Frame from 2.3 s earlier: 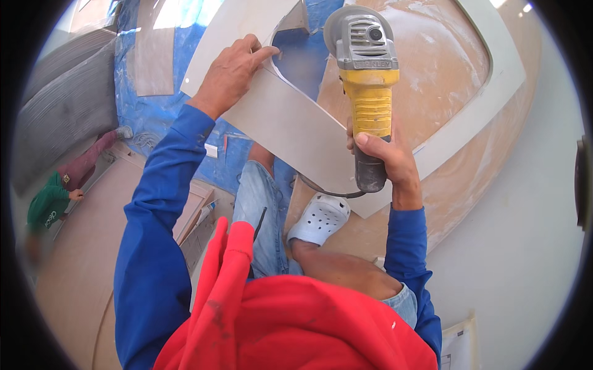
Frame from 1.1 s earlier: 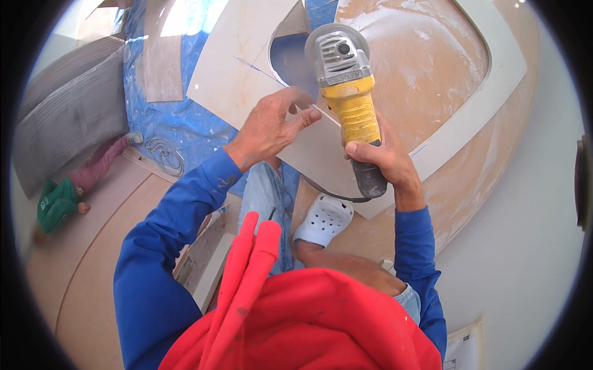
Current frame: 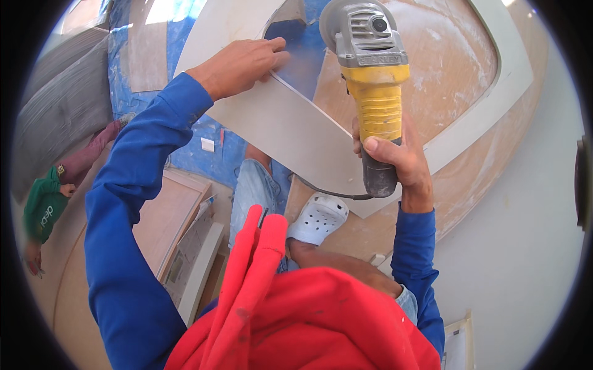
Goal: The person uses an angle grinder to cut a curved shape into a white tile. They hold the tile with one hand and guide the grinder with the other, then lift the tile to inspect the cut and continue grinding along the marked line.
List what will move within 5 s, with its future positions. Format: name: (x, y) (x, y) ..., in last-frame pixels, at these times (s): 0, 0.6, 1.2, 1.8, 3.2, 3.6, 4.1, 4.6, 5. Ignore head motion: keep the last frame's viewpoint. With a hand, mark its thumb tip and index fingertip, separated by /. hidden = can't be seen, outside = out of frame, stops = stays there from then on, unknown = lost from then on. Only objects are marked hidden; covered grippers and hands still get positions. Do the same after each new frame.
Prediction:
yellow angle grinder: (376, 94) (333, 96) (326, 93) stops
left hand: (260, 69)/(269, 65) (347, 112)/(350, 107) (338, 105)/(348, 110) (335, 102)/(345, 107) (338, 103)/(349, 109) (336, 101)/(349, 106) (334, 101)/(347, 106) (338, 105)/(345, 105) (338, 106)/(343, 104)
right hand: (368, 140)/(360, 109) (339, 146)/(332, 112) (339, 137)/(332, 117) stops

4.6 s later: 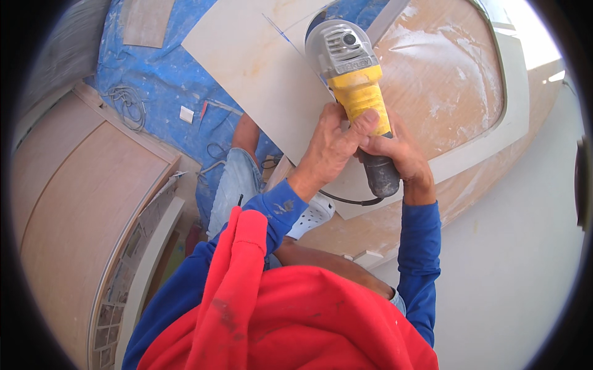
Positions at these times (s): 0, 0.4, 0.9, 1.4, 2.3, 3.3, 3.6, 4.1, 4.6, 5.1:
left hand: (374, 112)/(366, 111) (372, 112)/(363, 109) (372, 113)/(364, 108) (370, 115)/(362, 107) (370, 114)/(362, 105) (370, 112)/(367, 112) (372, 108)/(369, 106) (371, 108)/(369, 106) (369, 108)/(365, 103) (369, 110)/(362, 95)

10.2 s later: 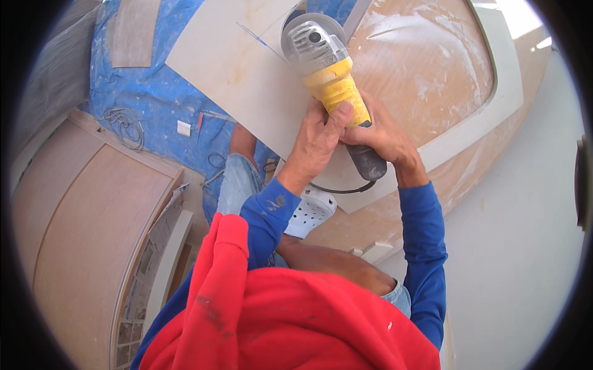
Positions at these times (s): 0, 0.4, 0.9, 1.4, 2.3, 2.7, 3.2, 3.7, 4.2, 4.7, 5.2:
yellow angle grinder: (335, 87) (333, 86) (344, 94) (343, 93) (343, 94) (342, 94) (343, 93) (343, 94) (341, 93) (344, 95) (392, 109)
left hand: (346, 100)/(343, 85) (344, 100)/(343, 86) (357, 111)/(348, 89) stops
right hand: (342, 129)/(332, 96) (339, 128)/(333, 99) (350, 140)/(340, 101) (348, 138)/(339, 100) (350, 140)/(340, 103) (350, 139)/(340, 104) (349, 137)/(341, 103) (351, 139)/(340, 100) (349, 137)/(340, 101) (348, 139)/(343, 102) (376, 155)/(371, 115)

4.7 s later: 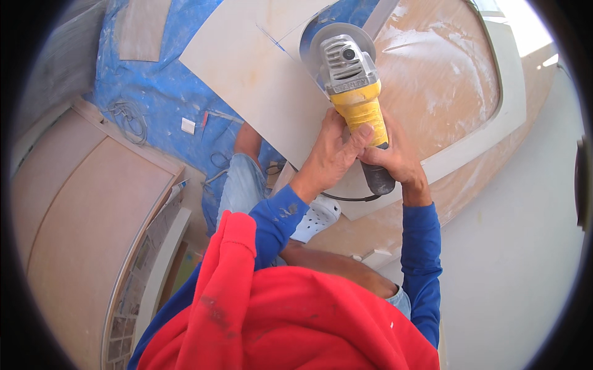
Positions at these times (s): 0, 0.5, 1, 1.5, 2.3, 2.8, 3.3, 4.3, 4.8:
yellow angle grinder: (358, 105) (403, 122) (375, 135) (334, 142) (326, 136) (324, 132) (324, 131) (323, 126) (322, 121)
left hand: (369, 127)/(363, 106) (293, 82)/(302, 73) (350, 139)/(335, 113) (355, 151)/(348, 133) (344, 141)/(336, 126) (339, 135)/(332, 120) (340, 137)/(333, 122) (339, 129)/(327, 114) (336, 126)/(328, 109)
right hand: (359, 149)/(355, 111) (386, 167)/(381, 127) (358, 176)/(376, 145) (347, 185)/(367, 153) (338, 178)/(353, 150) (337, 176)/(353, 150) (338, 176)/(354, 151) (332, 170)/(349, 140) (332, 168)/(349, 139)

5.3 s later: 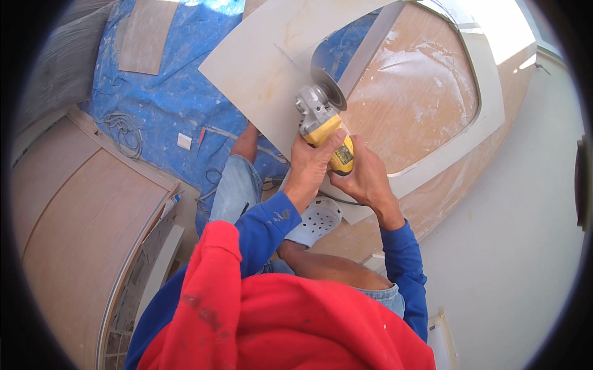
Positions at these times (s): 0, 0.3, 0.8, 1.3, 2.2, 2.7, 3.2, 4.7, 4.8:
yellow angle grinder: (326, 130) (326, 128) (356, 128) (352, 115) (349, 108) (350, 108) (349, 108) stops
left hand: (341, 132)/(330, 119) (341, 129)/(329, 117) (374, 149)/(374, 129) (375, 131)/(366, 123) (373, 120)/(362, 117) (373, 121)/(362, 117) stops
right hand: (334, 172)/(349, 145) (334, 170)/(348, 143) (350, 173)/(344, 144) (346, 156)/(342, 134) (344, 149)/(340, 127) stops

